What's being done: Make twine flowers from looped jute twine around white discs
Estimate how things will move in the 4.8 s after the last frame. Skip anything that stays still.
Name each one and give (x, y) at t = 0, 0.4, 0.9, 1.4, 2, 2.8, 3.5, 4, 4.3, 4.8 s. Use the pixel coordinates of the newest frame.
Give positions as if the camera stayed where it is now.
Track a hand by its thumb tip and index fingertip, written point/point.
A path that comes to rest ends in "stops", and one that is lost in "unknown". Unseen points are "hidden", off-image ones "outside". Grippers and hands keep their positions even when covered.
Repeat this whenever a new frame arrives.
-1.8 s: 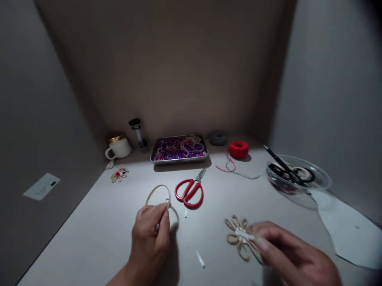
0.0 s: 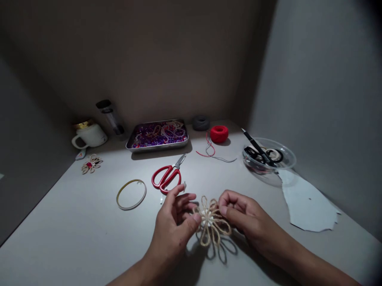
short white tape strip: (184, 185) (192, 190) hidden hidden hidden hidden hidden hidden hidden hidden
left hand: (200, 213)/(186, 189) (206, 219)/(193, 192) (214, 227)/(214, 236) (211, 225)/(210, 234) (210, 226)/(208, 233) (211, 224)/(213, 236) (212, 221)/(211, 229) stops
right hand: (216, 206)/(224, 215) (212, 224)/(213, 207) (213, 215)/(218, 203) (210, 221)/(215, 209) (211, 225)/(216, 213) (211, 222)/(220, 210) (213, 218)/(221, 211) (214, 227)/(219, 219) (213, 223)/(220, 214) (214, 222)/(221, 211)

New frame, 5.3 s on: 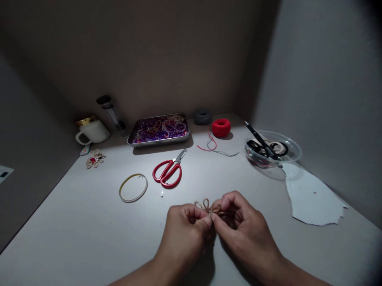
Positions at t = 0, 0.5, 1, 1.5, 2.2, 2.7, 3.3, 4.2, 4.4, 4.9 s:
looped jute twine flower: (209, 211) (210, 208) (220, 201) (212, 208) (212, 215) (213, 215) (212, 215) (209, 222) (208, 224) (208, 227)
left hand: (210, 219)/(211, 228) (212, 214)/(210, 213) (198, 205)/(188, 190) (217, 215)/(208, 213) (212, 212)/(208, 229) (213, 221)/(204, 229) (211, 220)/(204, 226) (208, 228)/(208, 236) (209, 231)/(208, 240) (209, 234)/(207, 241)
right hand: (213, 214)/(221, 213) (213, 207)/(230, 212) (220, 197)/(243, 201) (213, 205)/(233, 207) (211, 215)/(220, 201) (213, 212)/(221, 203) (215, 212)/(218, 204) (216, 224)/(209, 224) stops

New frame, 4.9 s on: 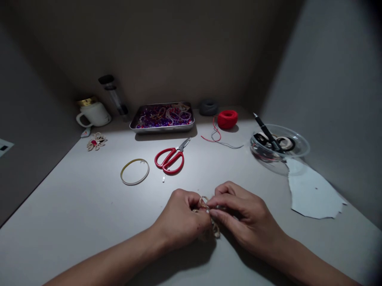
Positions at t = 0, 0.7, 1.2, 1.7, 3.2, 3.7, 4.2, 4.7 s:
looped jute twine flower: (209, 211) (208, 214) (210, 211) (210, 212) (209, 210) (205, 208) (204, 200) (211, 204)
short white tape strip: hidden hidden hidden hidden (213, 208) (227, 208) (224, 203) (213, 202)
left hand: (210, 218)/(208, 224) (208, 200)/(200, 218) (206, 198)/(202, 214) (206, 198)/(201, 216) (202, 196)/(195, 213) (197, 192)/(190, 210) (199, 188)/(197, 200) (203, 192)/(203, 203)
right hand: (215, 209)/(208, 210) (218, 207)/(213, 213) (219, 206)/(213, 210) (218, 209)/(212, 216) (229, 209)/(221, 217) (240, 211)/(237, 214) (226, 199)/(229, 208) (215, 202)/(218, 210)

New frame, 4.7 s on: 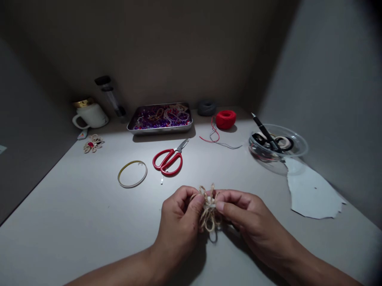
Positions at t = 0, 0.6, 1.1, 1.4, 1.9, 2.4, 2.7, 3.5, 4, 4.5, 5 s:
looped jute twine flower: (209, 207) (211, 208) (212, 206) (212, 208) (213, 211) (213, 210) (217, 207) (217, 208) (218, 215) (221, 202) (220, 198)
left hand: (202, 194)/(202, 206) (204, 196)/(204, 209) (219, 209)/(211, 211) (216, 210)/(210, 217) (217, 215)/(210, 223) (217, 213)/(210, 222) (209, 207)/(211, 219) (213, 206)/(210, 212) (212, 207)/(208, 215) (132, 186)/(131, 174) (129, 177)/(138, 165)
right hand: (214, 204)/(217, 213) (217, 206)/(217, 209) (217, 207)/(217, 210) (216, 207)/(215, 212) (215, 205)/(230, 200) (215, 209)/(219, 191) (218, 201)/(227, 188) (215, 206)/(219, 191) (216, 218)/(212, 194) (221, 199)/(214, 186) (220, 195)/(216, 189)

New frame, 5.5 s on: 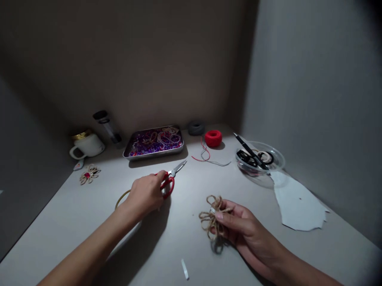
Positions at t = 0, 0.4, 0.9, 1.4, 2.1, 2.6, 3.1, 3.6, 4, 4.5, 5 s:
looped jute twine flower: (214, 215) (214, 214) (212, 217) (217, 210) (216, 220) (215, 222) (215, 223) (215, 224) (216, 215) (205, 235) (204, 241)
red-handled scissors: (168, 180) (171, 182) (159, 217) (195, 247) (187, 237) (187, 239) (189, 240) (189, 240) (164, 208) (155, 208) (155, 208)
left hand: (156, 191)/(166, 177) (161, 194)/(170, 180) (168, 223)/(171, 192) (185, 267)/(192, 220) (179, 255)/(193, 212) (182, 257)/(197, 215) (188, 263)/(202, 217) (186, 261)/(202, 217) (169, 215)/(169, 194) (199, 238)/(194, 232) (202, 242)/(200, 248)
right hand: (214, 214)/(213, 209) (214, 212)/(213, 206) (215, 218)/(212, 212) (219, 208)/(220, 207) (219, 225)/(216, 218) (218, 231)/(213, 221) (217, 228)/(212, 221) (217, 228)/(213, 220) (217, 215)/(216, 210) (204, 238)/(208, 232) (204, 244)/(207, 237)

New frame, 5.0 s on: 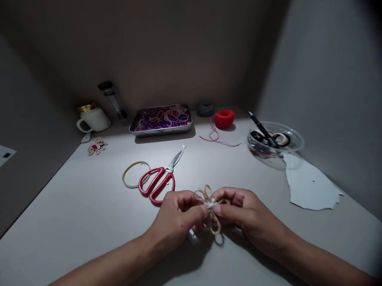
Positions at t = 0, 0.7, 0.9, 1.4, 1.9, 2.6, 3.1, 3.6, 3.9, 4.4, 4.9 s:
left hand: (208, 207)/(206, 212) (208, 209)/(204, 215) (209, 209)/(203, 215) (201, 203)/(197, 214) (197, 207)/(198, 212) (212, 215)/(208, 223) (209, 214)/(203, 221) (205, 210)/(198, 216) (199, 208)/(199, 209) (206, 214)/(206, 221) (205, 212)/(206, 221)
right hand: (211, 208)/(212, 204) (209, 205)/(211, 206) (208, 205)/(210, 206) (209, 201)/(215, 201) (211, 200)/(216, 202) (209, 206)/(214, 208) (207, 207)/(211, 209) (210, 208)/(211, 212) (209, 212)/(215, 216) (211, 218)/(215, 227) (209, 216)/(215, 228)

